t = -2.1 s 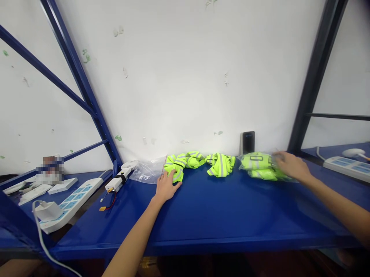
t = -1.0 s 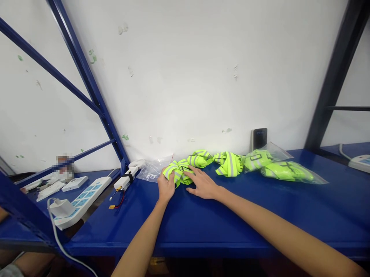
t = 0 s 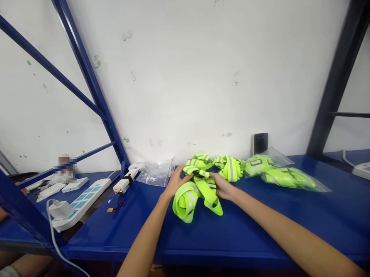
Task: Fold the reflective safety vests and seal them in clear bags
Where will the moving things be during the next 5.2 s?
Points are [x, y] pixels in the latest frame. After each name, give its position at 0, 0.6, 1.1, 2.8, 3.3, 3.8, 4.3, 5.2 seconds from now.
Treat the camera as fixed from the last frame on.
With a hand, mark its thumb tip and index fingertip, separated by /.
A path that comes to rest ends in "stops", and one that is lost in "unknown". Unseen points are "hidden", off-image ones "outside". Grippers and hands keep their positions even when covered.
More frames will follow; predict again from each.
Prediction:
neon reflective safety vest: [195, 192] [199, 199] [204, 197] [206, 205] [203, 201] [204, 200] [203, 208] [204, 211]
left hand: [192, 175]/[190, 166] [191, 168]/[190, 163] [196, 172]/[191, 154] [206, 182]/[204, 186] [194, 177]/[196, 180] [194, 177]/[198, 175] [198, 178]/[198, 172] [192, 170]/[205, 170]
right hand: [205, 173]/[201, 174] [200, 175]/[197, 166] [208, 170]/[205, 162] [203, 176]/[201, 167] [200, 179]/[201, 165] [201, 181]/[200, 175] [203, 174]/[203, 166] [206, 170]/[207, 168]

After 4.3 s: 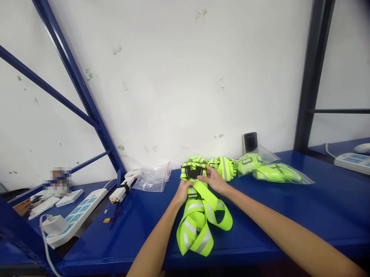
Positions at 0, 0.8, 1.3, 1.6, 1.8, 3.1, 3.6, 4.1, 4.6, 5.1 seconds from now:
neon reflective safety vest: [199, 209] [200, 212] [203, 215] [205, 217] [204, 218] [200, 204] [200, 203] [195, 202] [194, 204] [200, 196]
left hand: [193, 181]/[193, 175] [187, 173]/[199, 172] [192, 180]/[192, 171] [194, 180]/[194, 175] [185, 173]/[199, 174] [189, 176]/[184, 165] [191, 180]/[186, 168] [189, 181]/[186, 171] [189, 178]/[181, 167] [194, 184]/[190, 170]
right hand: [197, 177]/[197, 169] [199, 172]/[201, 171] [199, 179]/[196, 174] [198, 178]/[196, 167] [197, 175]/[198, 164] [199, 173]/[194, 170] [198, 179]/[195, 169] [199, 180]/[195, 172] [200, 176]/[195, 175] [205, 178]/[203, 174]

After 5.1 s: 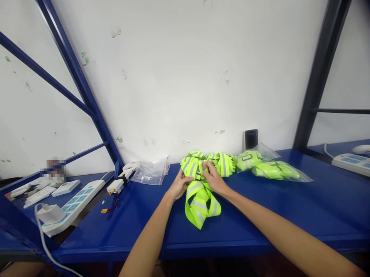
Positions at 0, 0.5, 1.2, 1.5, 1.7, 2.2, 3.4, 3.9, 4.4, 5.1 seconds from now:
neon reflective safety vest: [198, 190] [198, 189] [193, 186] [192, 187] [194, 187] [202, 170] [181, 184] [184, 186] [190, 172] [190, 171]
left hand: [193, 179]/[190, 165] [191, 181]/[187, 165] [187, 180]/[185, 167] [189, 180]/[189, 168] [191, 177]/[190, 166] [197, 180]/[194, 172] [157, 155]/[162, 152] [169, 179]/[173, 179] [192, 184]/[193, 176] [190, 175]/[188, 171]
right hand: [205, 173]/[203, 169] [199, 168]/[196, 162] [195, 180]/[193, 171] [196, 184]/[193, 169] [195, 177]/[193, 168] [213, 158]/[216, 148] [193, 189]/[183, 185] [193, 190]/[186, 185] [194, 172]/[191, 170] [195, 175]/[193, 164]

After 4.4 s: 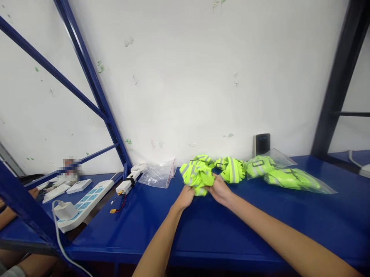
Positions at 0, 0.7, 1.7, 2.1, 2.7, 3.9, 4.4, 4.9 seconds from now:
neon reflective safety vest: [197, 176] [197, 174] [206, 177] [204, 186] [202, 190] [210, 181] [209, 181] [206, 185]
clear zip bag: [157, 175] [157, 175] [157, 175] [157, 175] [157, 175] [161, 176] [180, 190] [175, 193]
left hand: [200, 188]/[201, 180] [198, 179]/[195, 174] [213, 198]/[193, 172] [208, 192]/[197, 173] [199, 185]/[198, 185] [173, 180]/[170, 175] [198, 187]/[197, 182] [207, 186]/[204, 175]
right hand: [202, 176]/[199, 174] [203, 179]/[200, 168] [211, 180]/[208, 168] [211, 193]/[200, 181] [206, 181]/[201, 182] [210, 169]/[212, 173] [210, 168]/[212, 173] [209, 168]/[207, 177]

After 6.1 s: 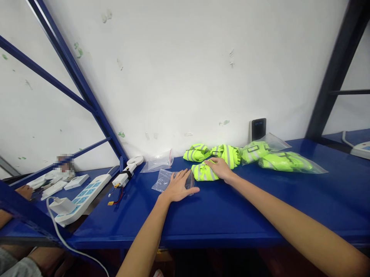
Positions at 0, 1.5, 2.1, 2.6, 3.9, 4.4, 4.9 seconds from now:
neon reflective safety vest: [205, 172] [200, 174] [200, 174] [201, 177] [176, 184] [179, 188] [180, 189]
clear zip bag: [171, 182] [167, 177] [174, 178] [179, 180] [179, 184] [181, 187] [182, 187]
left hand: [197, 189]/[193, 169] [186, 174]/[188, 175] [202, 188]/[195, 164] [205, 188]/[198, 165] [193, 169]/[199, 163] [192, 166]/[190, 173] [192, 171]/[191, 174]
right hand: [205, 160]/[204, 164] [200, 163]/[198, 165] [199, 164]/[198, 165] [199, 166]/[202, 167] [193, 173]/[190, 184] [193, 180]/[202, 183] [195, 181]/[198, 180]

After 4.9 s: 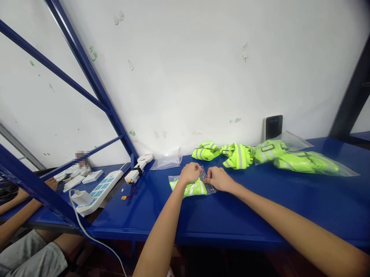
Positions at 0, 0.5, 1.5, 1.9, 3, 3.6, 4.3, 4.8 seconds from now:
neon reflective safety vest: [190, 187] [190, 187] [190, 188] [191, 189] [191, 189] [207, 194] [209, 203] [208, 204]
clear zip bag: [192, 185] [194, 186] [194, 186] [193, 186] [194, 188] [206, 196] [208, 204] [207, 205]
right hand: [205, 180]/[208, 179] [205, 175]/[205, 178] [204, 177]/[206, 179] [203, 176]/[205, 178] [204, 176]/[205, 181] [211, 171]/[211, 174] [207, 176]/[207, 179] [207, 177]/[208, 179]

